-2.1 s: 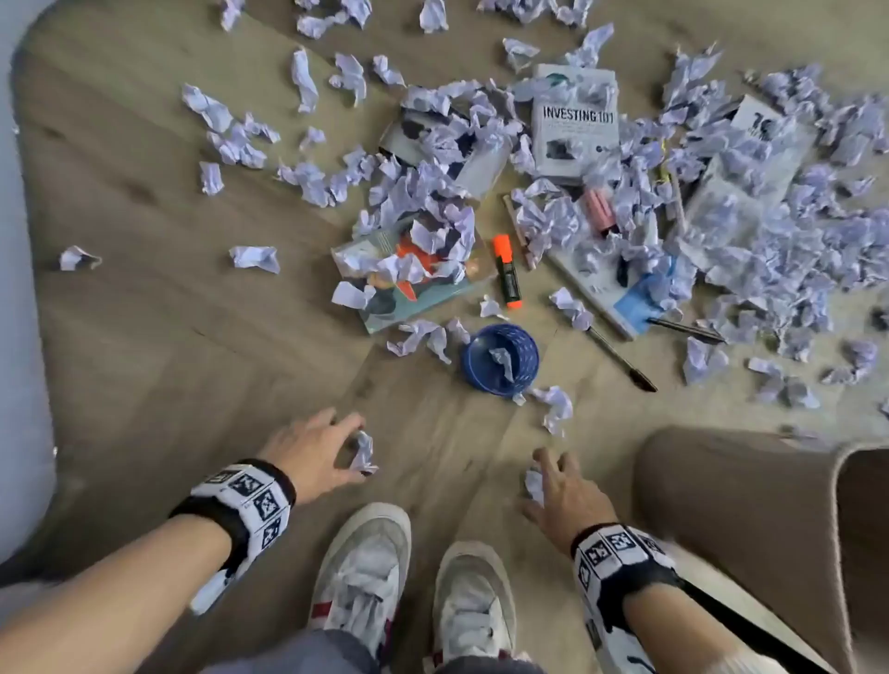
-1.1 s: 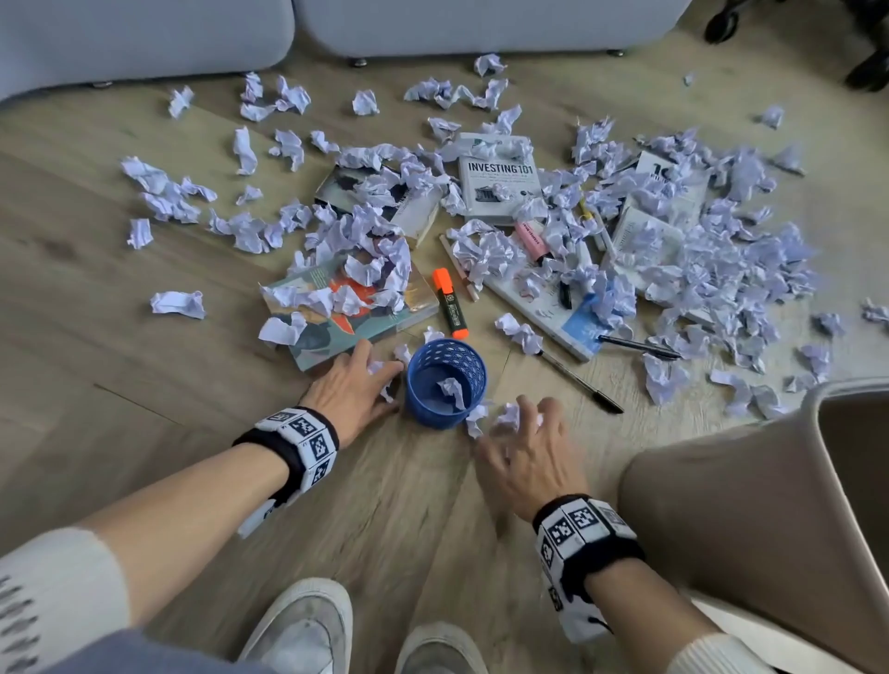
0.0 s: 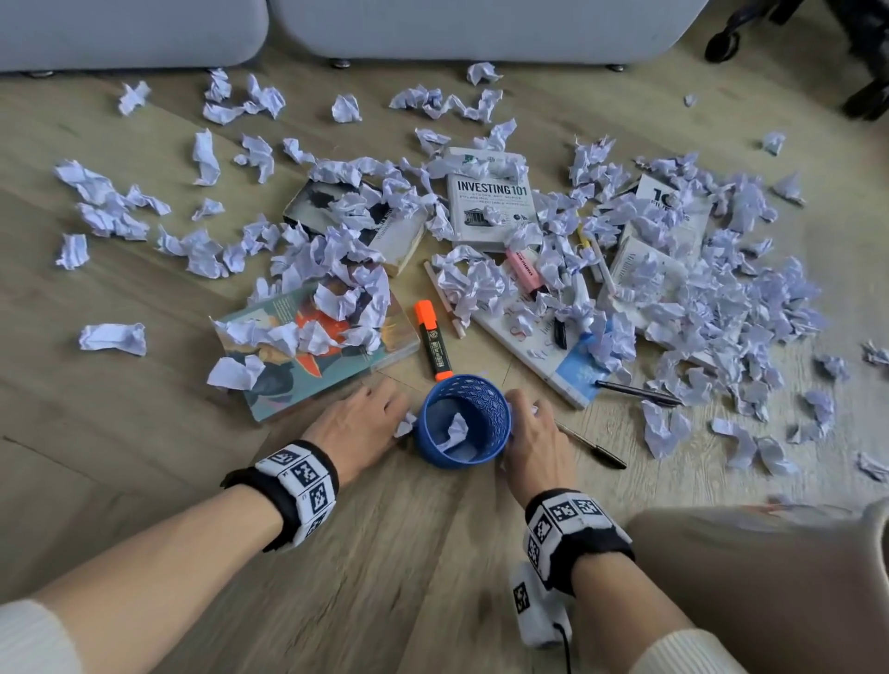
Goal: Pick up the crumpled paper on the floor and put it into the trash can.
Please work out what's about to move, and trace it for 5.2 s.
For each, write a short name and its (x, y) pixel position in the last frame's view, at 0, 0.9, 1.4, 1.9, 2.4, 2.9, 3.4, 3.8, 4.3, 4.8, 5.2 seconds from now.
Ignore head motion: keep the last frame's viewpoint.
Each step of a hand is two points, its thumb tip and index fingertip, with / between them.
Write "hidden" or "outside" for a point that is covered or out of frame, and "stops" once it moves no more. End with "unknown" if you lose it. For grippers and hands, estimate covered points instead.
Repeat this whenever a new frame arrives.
beige trash can: (778, 591) (778, 591) outside (629, 156) (65, 211) (30, 329) (39, 324) (31, 347) outside stops
blue mesh pen cup: (464, 421) (464, 421) (464, 421) (464, 421) (464, 421) (438, 407) (143, 348) (282, 318) (440, 383) (452, 368) (452, 368)
handful of crumpled paper: (406, 424) (743, 550) (560, 408) hidden hidden hidden hidden hidden hidden hidden hidden
handful of crumpled paper: (535, 410) outside hidden hidden hidden hidden hidden hidden hidden hidden hidden
handful of crumpled paper: (113, 338) (113, 338) (113, 338) (113, 338) (113, 338) (113, 338) (113, 338) (113, 338) (113, 338) (172, 322) (214, 311)
left hand: (391, 424)/(395, 417) (794, 573)/(726, 605) (606, 406)/(544, 499) unknown
right hand: (502, 432)/(506, 405) outside (831, 511)/(822, 521) (455, 450)/(386, 406) (75, 494)/outside (415, 443)/(462, 340) (113, 470)/(5, 367) (241, 394)/(326, 236) (405, 416)/(480, 320) (401, 480)/(401, 401) (332, 385)/(345, 307)

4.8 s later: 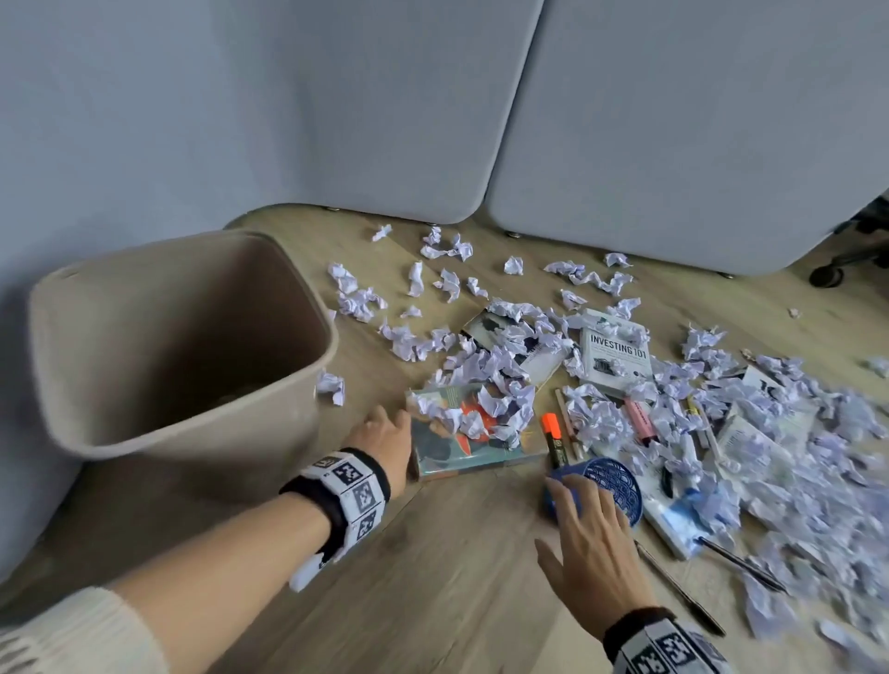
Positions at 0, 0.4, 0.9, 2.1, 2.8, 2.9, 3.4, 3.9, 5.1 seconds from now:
beige trash can: (181, 354) (181, 354) (181, 354) (181, 354) (181, 354) (181, 354) (181, 354) (202, 363) (454, 260)
handful of crumpled paper: (397, 427) (412, 403) (429, 377) (392, 325) (419, 338) (424, 309) (122, 295) hidden hidden
large bunch of crumpled paper: (483, 410) (483, 410) (482, 396) (445, 332) (467, 295) (468, 250) (168, 259) (168, 395) hidden
crumpled paper scrap: hidden hidden hidden hidden hidden hidden hidden (316, 380) (367, 372)
left hand: (394, 465)/(400, 423) (398, 417)/(393, 417) (435, 416)/(430, 407) (436, 363)/(408, 309) (409, 342)/(415, 352) (416, 313)/(423, 328) (180, 331)/(114, 310) (95, 331)/(29, 309) (393, 415)/(379, 385)
right hand: (535, 561)/(549, 494) (495, 465)/(518, 410) (467, 418)/(479, 406) (447, 325)/(446, 303) (465, 290)/(476, 298) (466, 243)/(476, 256) (159, 276)/(169, 224) (255, 310)/(298, 294) (513, 240)/(521, 263)

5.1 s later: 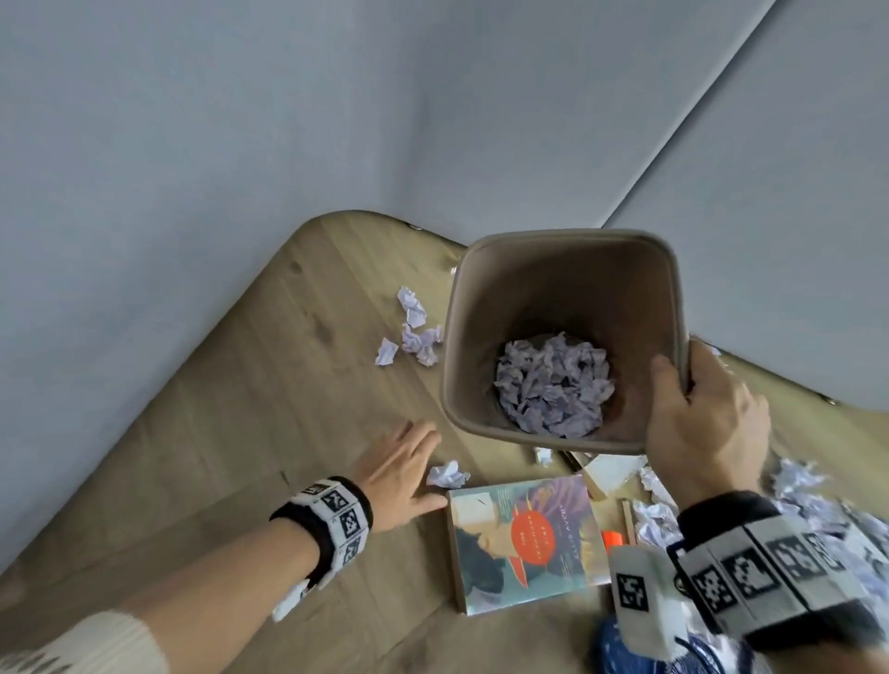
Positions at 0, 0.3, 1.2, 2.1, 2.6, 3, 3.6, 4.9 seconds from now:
beige trash can: (563, 341) (586, 368) (343, 334) (248, 321) stops
handful of crumpled paper: (415, 331) (415, 331) (415, 331) (415, 331) (420, 313) (465, 343) (490, 339) (467, 333)
handful of crumpled paper: hidden hidden hidden (532, 463) (511, 385) (530, 335) (514, 334) (473, 263)
left hand: (443, 498)/(431, 451) (427, 510)/(435, 485) (300, 180)/(294, 221) (436, 399)/(417, 389) (456, 331)/(413, 302) (462, 341)/(453, 346) (497, 357)/(489, 342) (470, 370)/(471, 357)
right hand: (669, 355)/(673, 388) (714, 391)/(719, 422) (450, 324)/(454, 347) (544, 469)/(530, 462) (507, 382)/(512, 385) (541, 370)/(520, 357) (526, 334)/(521, 327) (476, 275)/(465, 267)

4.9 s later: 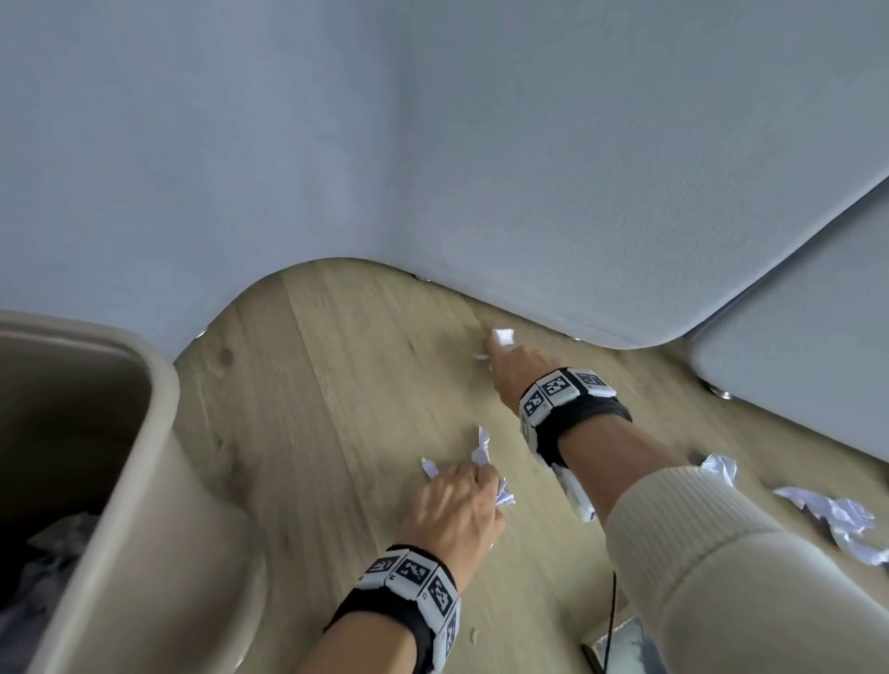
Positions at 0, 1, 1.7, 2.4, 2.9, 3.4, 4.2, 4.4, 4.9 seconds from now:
handful of crumpled paper: (503, 341) (633, 391) hidden hidden hidden hidden hidden hidden hidden
handful of crumpled paper: hidden hidden hidden (715, 665) (640, 617) outside outside outside outside
right hand: (507, 362)/(491, 345) (571, 401)/(594, 429) outside outside outside outside outside outside outside

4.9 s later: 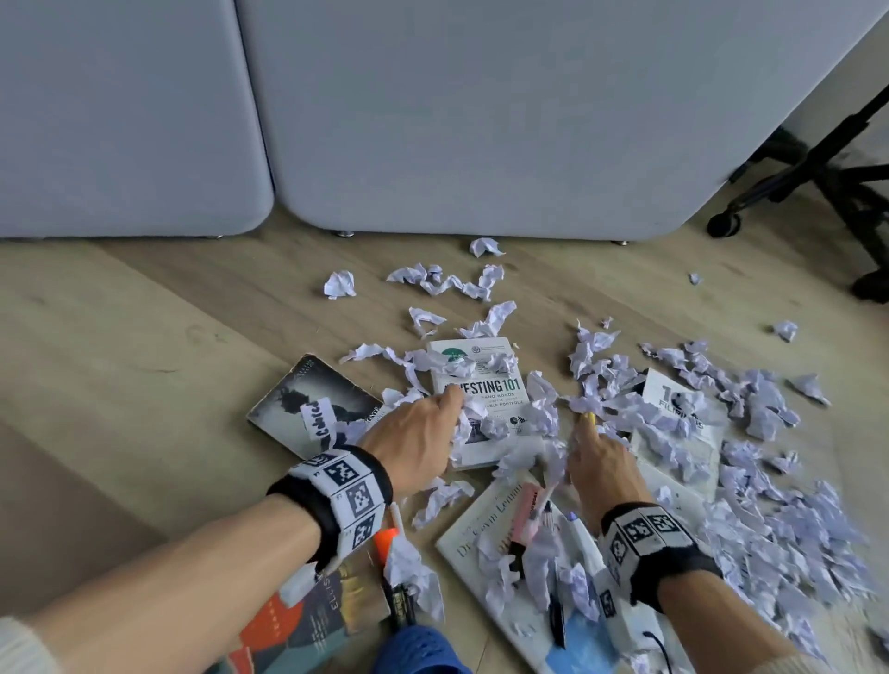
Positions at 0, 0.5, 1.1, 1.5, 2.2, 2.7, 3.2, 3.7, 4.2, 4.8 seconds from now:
handful of crumpled paper: (463, 421) (31, 281) outside hidden hidden hidden hidden hidden hidden hidden
handful of crumpled paper: (558, 452) (178, 277) outside outside hidden hidden hidden hidden hidden hidden
handful of crumpled paper: hidden hidden hidden hidden hidden (435, 506) (447, 538) (500, 577) (519, 598) (538, 573)
handful of crumpled paper: hidden hidden hidden hidden hidden (572, 480) (530, 573) (638, 620) (647, 637) (608, 575)
left hand: (438, 413)/(457, 403) (19, 325)/(6, 297) outside outside outside (420, 494)/(414, 431) (419, 596)/(413, 536) (502, 632)/(506, 534) (501, 618)/(506, 587) (516, 567)/(540, 558)
right hand: (579, 445)/(576, 426) (160, 258)/(151, 265) unknown

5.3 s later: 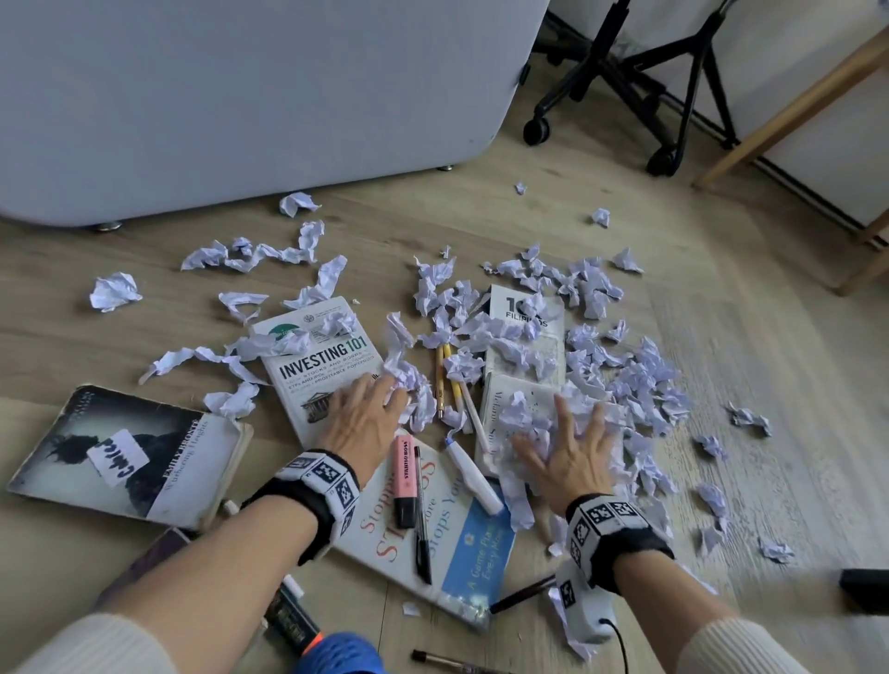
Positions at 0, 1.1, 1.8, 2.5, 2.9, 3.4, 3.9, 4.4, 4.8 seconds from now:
handful of crumpled paper: (407, 389) outside hidden hidden hidden hidden hidden hidden hidden
handful of crumpled paper: (542, 431) outside hidden hidden hidden hidden hidden hidden hidden
crumpled paper scrap: (575, 616) (575, 616) (575, 616) (575, 616) (575, 616) (575, 616) (575, 616) (572, 608) (642, 550)
left hand: (376, 424)/(399, 387) outside unknown
right hand: (514, 437)/(548, 401) outside unknown

